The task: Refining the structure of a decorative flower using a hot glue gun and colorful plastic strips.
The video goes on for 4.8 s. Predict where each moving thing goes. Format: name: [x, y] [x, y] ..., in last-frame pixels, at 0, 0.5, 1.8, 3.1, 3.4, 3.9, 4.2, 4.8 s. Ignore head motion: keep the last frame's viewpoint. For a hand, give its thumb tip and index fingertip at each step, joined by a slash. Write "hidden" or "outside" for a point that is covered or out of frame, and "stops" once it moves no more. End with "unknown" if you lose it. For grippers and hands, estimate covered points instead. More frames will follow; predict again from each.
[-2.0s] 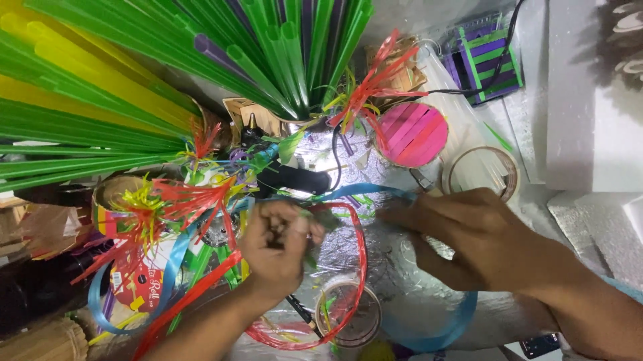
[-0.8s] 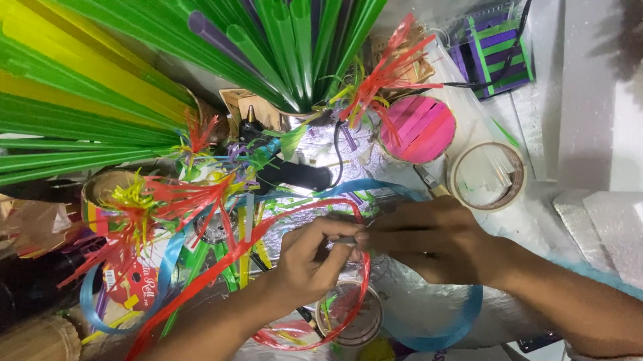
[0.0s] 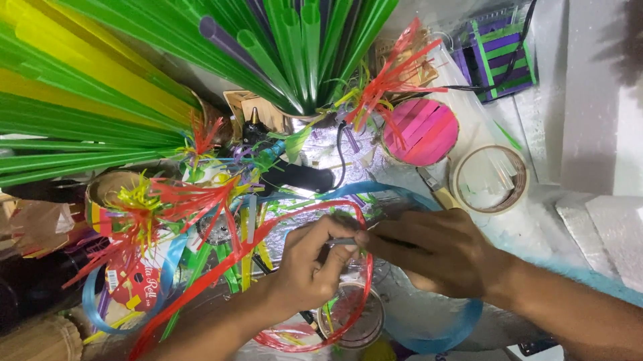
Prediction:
dark metal tweezers: [376, 239] [398, 242] [379, 238] [376, 229] [390, 230] [395, 249] [388, 239] [399, 250]
left hand: [348, 239]/[358, 242] [343, 237]/[349, 240] [348, 240]/[360, 244] [351, 236]/[363, 231] [350, 237]/[349, 255] [350, 237]/[364, 234] [350, 238]/[360, 250] [351, 240]/[370, 231]
right hand: [393, 237]/[365, 240] [392, 253]/[382, 211] [390, 249]/[364, 245] [389, 240]/[361, 228] [406, 228]/[362, 225] [380, 256]/[357, 226] [402, 241]/[359, 235] [382, 253]/[349, 216]

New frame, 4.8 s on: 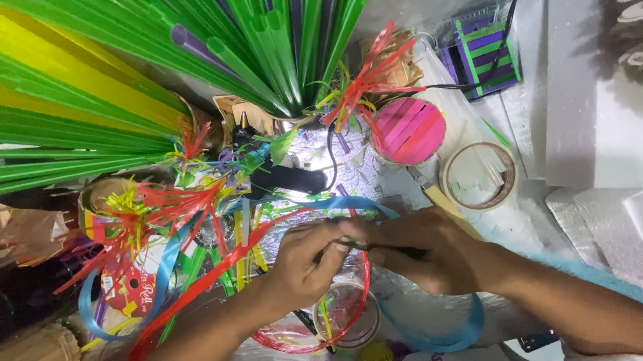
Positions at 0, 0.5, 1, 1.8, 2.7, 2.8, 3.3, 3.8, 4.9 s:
small green plastic leaf piece: [352, 242] [345, 232] [351, 243] [350, 234] [345, 238] [349, 242] [354, 257] [349, 246] [341, 242]
dark metal tweezers: [390, 249] [383, 231] [380, 244] [387, 241] [387, 246] [387, 250] [380, 240] [383, 237] [375, 233]
left hand: [343, 240]/[361, 231] [340, 237]/[347, 254] [344, 239]/[359, 233] [341, 237]/[358, 235] [335, 235]/[350, 233] [337, 237]/[354, 231] [343, 240]/[353, 243] [343, 246]/[349, 255] [337, 237]/[339, 255]
right hand: [373, 253]/[340, 216] [398, 238]/[356, 224] [376, 246]/[346, 226] [371, 248]/[349, 208] [378, 253]/[357, 209] [376, 256]/[349, 221] [378, 245]/[351, 240] [389, 236]/[353, 234] [394, 238]/[344, 232]

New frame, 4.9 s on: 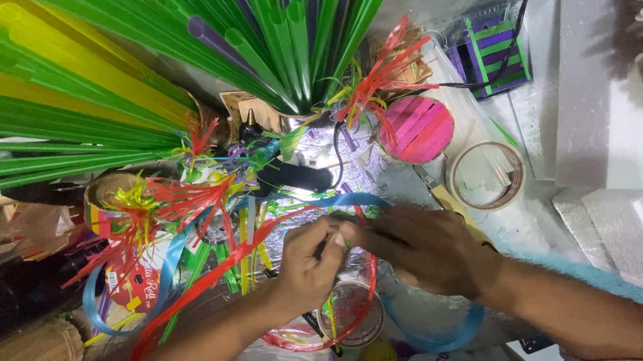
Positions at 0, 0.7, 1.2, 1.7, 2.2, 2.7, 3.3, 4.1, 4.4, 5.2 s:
small green plastic leaf piece: [346, 241] [346, 229] [348, 232] [357, 243] [356, 242] [359, 251] [361, 247] [355, 238] [359, 246] [350, 213]
dark metal tweezers: [380, 233] [379, 236] [383, 225] [393, 250] [391, 232] [387, 236] [394, 247] [396, 241] [391, 231] [399, 223]
left hand: [342, 236]/[344, 254] [344, 239]/[355, 246] [347, 239]/[354, 252] [347, 243]/[357, 241] [349, 242]/[361, 240] [351, 247]/[358, 255] [352, 249]/[358, 249] [345, 236]/[355, 236] [352, 240]/[364, 237] [358, 251]/[353, 228]
right hand: [399, 238]/[349, 231] [376, 234]/[356, 218] [387, 228]/[357, 220] [378, 253]/[353, 226] [397, 230]/[357, 228] [392, 244]/[355, 232] [379, 251]/[357, 220] [382, 249]/[363, 214] [387, 234]/[356, 231] [391, 214]/[363, 220]

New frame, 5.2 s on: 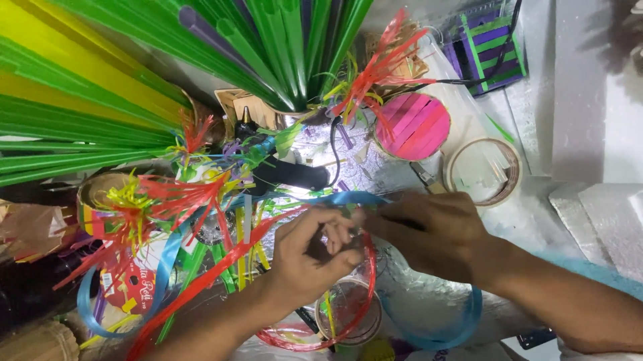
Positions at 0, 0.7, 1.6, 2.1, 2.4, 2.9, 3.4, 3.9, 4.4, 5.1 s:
small green plastic leaf piece: [348, 211] [349, 225] [355, 237] [358, 243] [361, 246] [359, 246] [361, 253] [359, 256] [365, 256] [354, 239]
dark metal tweezers: [397, 221] [406, 218] [390, 242] [395, 246] [401, 247] [395, 246] [401, 244] [443, 224] [413, 234] [405, 221]
left hand: [356, 249]/[351, 226] [346, 238]/[345, 245] [355, 240]/[342, 247] [358, 243]/[353, 244] [357, 245]/[355, 252] [356, 242]/[352, 247] [361, 255]/[354, 266] [347, 259]/[348, 263] [362, 257]/[352, 266] [347, 246]/[345, 237]
right hand: [389, 212]/[361, 217] [399, 222]/[382, 217] [369, 251]/[360, 228] [365, 251]/[361, 238] [367, 253]/[361, 243] [369, 254]/[360, 233] [369, 257]/[359, 248] [411, 232]/[397, 225] [370, 249]/[379, 251] [380, 238]/[375, 244]

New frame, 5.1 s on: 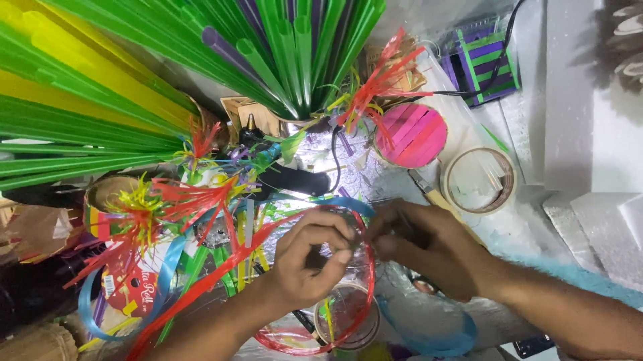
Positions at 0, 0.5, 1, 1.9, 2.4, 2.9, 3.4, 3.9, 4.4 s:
small green plastic leaf piece: [354, 244] [349, 241] [344, 238] [346, 236] [348, 232] [350, 232] [354, 242] [349, 247] [340, 226]
dark metal tweezers: [404, 227] [391, 229] [387, 240] [381, 242] [396, 225] [383, 239] [383, 242] [383, 234] [387, 228]
left hand: [347, 250]/[345, 242] [327, 225]/[325, 218] [337, 241]/[341, 230] [342, 235]/[353, 227] [346, 247]/[342, 256] [340, 237]/[341, 241] [345, 239]/[349, 231] [342, 240]/[343, 239] [340, 239]/[335, 245]
right hand: [379, 243]/[374, 249] [392, 233]/[367, 224] [377, 250]/[358, 219] [378, 246]/[355, 229] [411, 218]/[366, 213] [380, 244]/[359, 214] [378, 244]/[354, 224] [397, 233]/[351, 234] [400, 225]/[352, 227]

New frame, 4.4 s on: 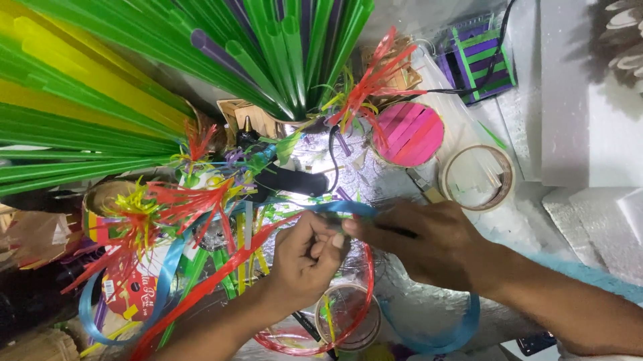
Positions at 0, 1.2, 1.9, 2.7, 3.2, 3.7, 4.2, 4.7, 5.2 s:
small green plastic leaf piece: [339, 227] [347, 253] [344, 233] [353, 242] [346, 244] [349, 248] [340, 238] [370, 257] [369, 242]
dark metal tweezers: [386, 228] [364, 239] [390, 246] [391, 240] [374, 236] [385, 234] [414, 220] hidden hidden
left hand: [338, 239]/[334, 246] [341, 248]/[339, 252] [334, 234]/[339, 231] [343, 246]/[345, 245] [341, 242]/[328, 256] [341, 244]/[347, 241] [331, 237]/[338, 228] [350, 242]/[358, 236] [327, 195]/[318, 163]
right hand: [399, 224]/[350, 227] [382, 247]/[343, 235] [394, 252]/[372, 222] [383, 250]/[362, 217] [395, 228]/[355, 237] [382, 246]/[356, 233] [393, 218]/[376, 199] [386, 270]/[369, 250] [369, 255]/[371, 252]

